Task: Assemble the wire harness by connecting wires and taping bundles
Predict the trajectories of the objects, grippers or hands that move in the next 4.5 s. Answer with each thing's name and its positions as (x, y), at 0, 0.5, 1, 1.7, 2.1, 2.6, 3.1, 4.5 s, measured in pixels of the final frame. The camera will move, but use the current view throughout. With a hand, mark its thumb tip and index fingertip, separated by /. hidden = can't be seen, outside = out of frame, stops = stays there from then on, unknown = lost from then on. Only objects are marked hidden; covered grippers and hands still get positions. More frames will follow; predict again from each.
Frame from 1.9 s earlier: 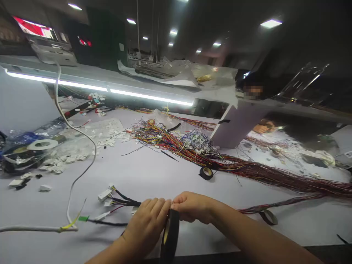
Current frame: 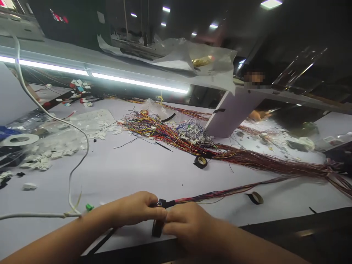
large black tape roll: (159, 219) (164, 206) (161, 224) (156, 197) (157, 228) (161, 212) (157, 224) (155, 206)
black-taped wire harness with connectors: (172, 203) (177, 218) (172, 207) (171, 213) (172, 208) (170, 215) (164, 207) (164, 201)
left hand: (165, 215)/(153, 218) (164, 228)/(170, 240) (159, 216)/(152, 217) (153, 230)/(156, 236) (155, 219)/(147, 224) (157, 230)/(150, 238) (138, 206)/(146, 207) (144, 201)/(155, 204)
right hand: (172, 226)/(165, 229) (161, 208)/(155, 212) (162, 240)/(155, 239) (149, 202)/(152, 201) (170, 244)/(157, 253) (167, 234)/(169, 222) (163, 206)/(163, 200) (162, 205)/(155, 205)

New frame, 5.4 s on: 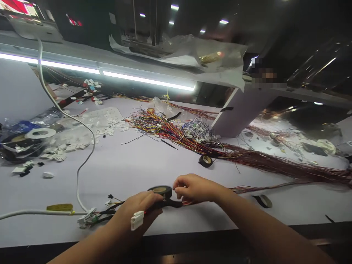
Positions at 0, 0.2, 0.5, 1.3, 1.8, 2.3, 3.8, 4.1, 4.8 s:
large black tape roll: (160, 193) (164, 211) (172, 206) (166, 202) (157, 203) (160, 201) (148, 189) (167, 216) (160, 199)
black-taped wire harness with connectors: (176, 204) (177, 209) (181, 210) (180, 199) (175, 195) (172, 196) hidden (177, 197) (179, 202)
left hand: (158, 209)/(163, 201) (156, 208)/(161, 209) (159, 214)/(162, 212) (156, 197)/(157, 202) (164, 199)/(160, 197) (162, 199)/(158, 205) unknown
right hand: (173, 194)/(173, 195) (168, 210)/(159, 201) (179, 222)/(156, 194) (165, 195)/(160, 186) (162, 192)/(159, 174) (176, 202)/(170, 202) (167, 207)/(153, 193) (170, 186)/(169, 192) (181, 217)/(173, 215)

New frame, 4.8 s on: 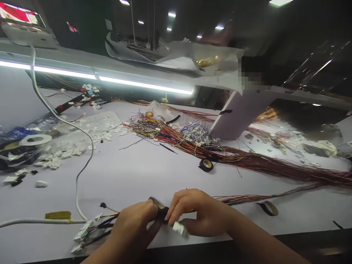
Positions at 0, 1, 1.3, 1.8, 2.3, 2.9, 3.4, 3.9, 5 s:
large black tape roll: (158, 208) (170, 237) (165, 229) (184, 206) (204, 165) (189, 179) (187, 178) (187, 173) (140, 221)
black-taped wire harness with connectors: (179, 212) (175, 206) (177, 208) (182, 216) (187, 208) (169, 194) (165, 189) (167, 187) (169, 196)
left hand: (155, 217)/(153, 224) (165, 197)/(167, 204) (168, 199)/(167, 209) (180, 220)/(168, 228) (184, 203)/(175, 223) (140, 190)/(137, 198) (139, 187)/(140, 193) (145, 194)/(142, 201) (142, 197)/(149, 198)
right hand: (180, 230)/(172, 229) (176, 230)/(163, 218) (181, 217)/(170, 215) (178, 222)/(183, 225) (206, 170)/(207, 182) (198, 216)/(185, 197) (196, 181)/(188, 180) (189, 184)/(187, 179) (153, 212)/(147, 218)

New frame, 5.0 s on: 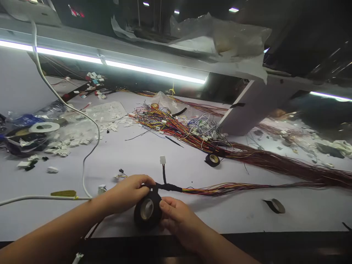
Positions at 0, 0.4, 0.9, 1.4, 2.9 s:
large black tape roll: (147, 210) (146, 205) (138, 220) hidden (149, 216)
black-taped wire harness with connectors: (175, 188) (175, 192) (179, 212) (187, 216) (176, 191)
left hand: (149, 188)/(155, 188) (157, 191)/(154, 193) (159, 207)/(152, 203) (165, 224)/(161, 229) (159, 192)/(157, 193)
right hand: (161, 203)/(154, 208) (167, 215)/(162, 209) (164, 211)/(164, 194) (169, 228)/(159, 212) (155, 193)/(152, 192)

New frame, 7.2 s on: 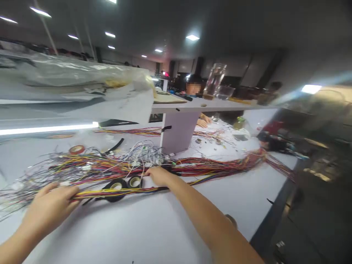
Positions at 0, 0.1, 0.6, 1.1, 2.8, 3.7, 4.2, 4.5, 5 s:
long multicolored wire bundle: (154, 189) (157, 190) (125, 226) outside outside outside (186, 260) (181, 261) (186, 246)
left hand: (76, 196)/(75, 200) (74, 198)/(71, 205) (49, 250)/(52, 257) outside unknown
right hand: (150, 178)/(145, 178) (147, 174)/(146, 172) (78, 218)/(63, 220) (66, 193)/(65, 189) (203, 252)/(197, 233) (193, 260)/(187, 246) outside (182, 239)/(186, 245) (203, 240)/(199, 246)

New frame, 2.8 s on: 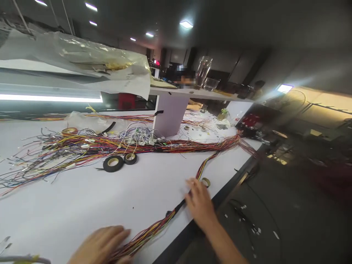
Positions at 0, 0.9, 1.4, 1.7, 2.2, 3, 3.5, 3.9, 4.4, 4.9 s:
long multicolored wire bundle: (177, 209) (169, 198) (173, 198) (170, 201) (174, 189) (174, 193) (175, 188) (177, 191) (173, 189) (172, 188)
right hand: (186, 195)/(182, 185) (178, 197)/(174, 193) (172, 204)/(174, 215) (171, 187)/(173, 191) (186, 185)/(183, 191) (178, 192)/(179, 198) (190, 178)/(184, 177) (184, 188)/(182, 194) (168, 158)/(164, 154) (177, 185)/(172, 192)

